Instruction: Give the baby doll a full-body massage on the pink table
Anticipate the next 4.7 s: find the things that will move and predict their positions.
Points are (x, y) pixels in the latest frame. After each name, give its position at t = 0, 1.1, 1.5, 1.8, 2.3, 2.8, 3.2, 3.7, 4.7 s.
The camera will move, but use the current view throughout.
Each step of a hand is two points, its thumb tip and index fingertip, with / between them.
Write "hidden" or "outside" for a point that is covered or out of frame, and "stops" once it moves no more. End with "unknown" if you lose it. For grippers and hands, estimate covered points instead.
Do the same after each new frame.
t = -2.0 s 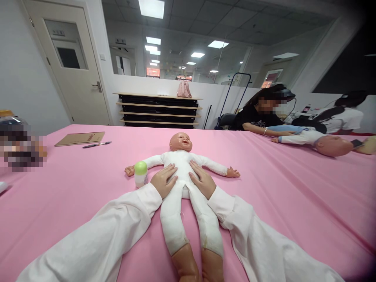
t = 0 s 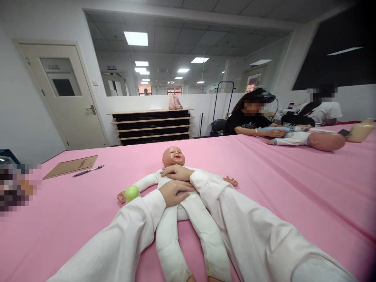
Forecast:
left hand: (188, 193)/(195, 192) (176, 193)/(183, 189) (177, 213)/(188, 209) (197, 203)/(205, 202) (172, 192)/(178, 184) (194, 201)/(203, 199) (185, 190)/(192, 190) (172, 194)/(178, 188) (150, 179)/(146, 173)
right hand: (165, 176)/(159, 177) (172, 177)/(165, 174) (180, 183)/(170, 175) (161, 183)/(154, 187) (177, 177)/(169, 172) (166, 180)/(157, 180) (167, 176)/(161, 174) (179, 178)/(173, 172) (201, 173)/(204, 170)

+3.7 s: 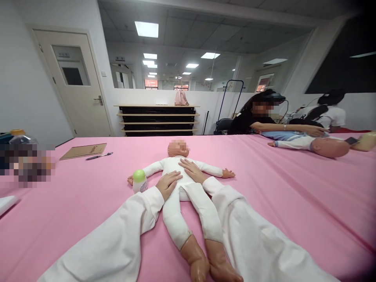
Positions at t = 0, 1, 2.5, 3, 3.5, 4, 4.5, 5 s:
left hand: (176, 181)/(182, 177) (157, 167)/(153, 162) (160, 168)/(159, 162) (156, 170)/(156, 158) (155, 173)/(156, 161) (152, 171)/(152, 162) (154, 173)/(156, 163) (153, 173)/(152, 161)
right hand: (183, 169)/(177, 164) (204, 166)/(207, 164) (198, 169)/(197, 162) (200, 167)/(199, 159) (200, 168)/(202, 161) (203, 168)/(206, 163) (203, 169)/(203, 163) (211, 166)/(211, 161)

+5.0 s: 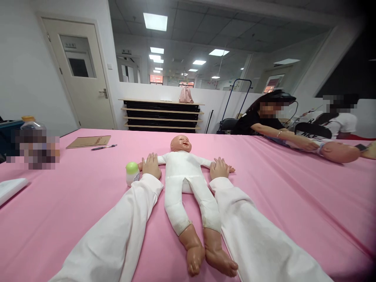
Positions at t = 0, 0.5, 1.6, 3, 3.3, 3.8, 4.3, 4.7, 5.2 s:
left hand: (156, 167)/(156, 155) (159, 166)/(161, 158) (177, 201)/(185, 195) (179, 219)/(190, 216) (175, 206)/(186, 196) (178, 201)/(184, 191) (179, 223)/(189, 220) (177, 198)/(180, 180) (181, 219)/(190, 214)
right hand: (214, 163)/(214, 159) (198, 212)/(187, 208) (197, 210)/(186, 206) (204, 227)/(191, 225) (203, 210)/(190, 198) (197, 203)/(189, 186) (205, 227)/(191, 228) (199, 205)/(191, 184) (203, 230)/(190, 228)

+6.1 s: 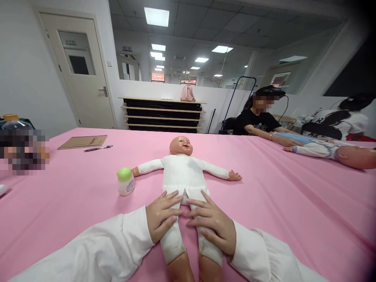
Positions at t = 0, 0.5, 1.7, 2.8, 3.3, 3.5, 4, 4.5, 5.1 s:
left hand: (176, 218)/(185, 211) (173, 226)/(187, 211) (177, 230)/(190, 220) (170, 164)/(170, 156) (155, 163)/(153, 161) (155, 163)/(153, 161) (155, 163)/(155, 160) (154, 164)/(154, 157) (159, 160)/(157, 153)
right hand: (199, 231)/(186, 225) (203, 254)/(184, 240) (203, 256)/(185, 236) (193, 166)/(196, 160) (214, 170)/(219, 166) (216, 171)/(219, 167) (216, 171)/(219, 166) (214, 172)/(219, 164) (221, 176)/(223, 168)

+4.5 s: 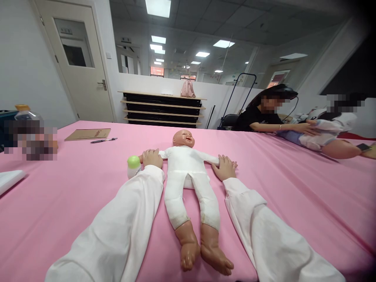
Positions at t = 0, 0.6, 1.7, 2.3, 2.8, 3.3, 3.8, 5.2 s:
left hand: (159, 155)/(158, 149) (163, 152)/(161, 145) (154, 152)/(144, 148) (165, 141)/(160, 139) (161, 146)/(161, 141) (169, 145)/(165, 140) (170, 146)/(168, 144) (166, 164)/(170, 158)
right hand: (214, 163)/(219, 156) (220, 167)/(222, 159) (222, 161)/(233, 160) (222, 159)/(240, 153) (222, 153)/(233, 149) (205, 145)/(209, 140) (197, 147)/(198, 142) (204, 164)/(204, 162)

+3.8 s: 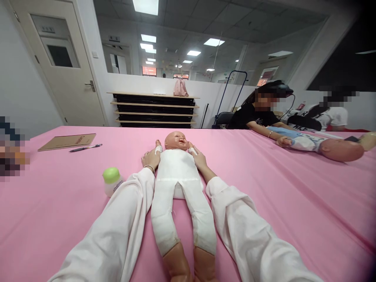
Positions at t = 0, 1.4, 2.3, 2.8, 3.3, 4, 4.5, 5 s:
baby doll with white cloth body: (178, 171) (178, 171) (178, 164) (177, 164) (178, 163) (177, 166) stops
left hand: (161, 151)/(158, 148) (155, 172)/(160, 165) (160, 149)/(156, 146) (160, 147)/(158, 146) unknown
right hand: (191, 150)/(192, 144) (197, 170)/(197, 168) (194, 149)/(200, 147) (194, 149)/(195, 148) (196, 150)/(200, 142) (197, 171)/(195, 166) (196, 161)/(198, 151) (193, 150)/(196, 144)

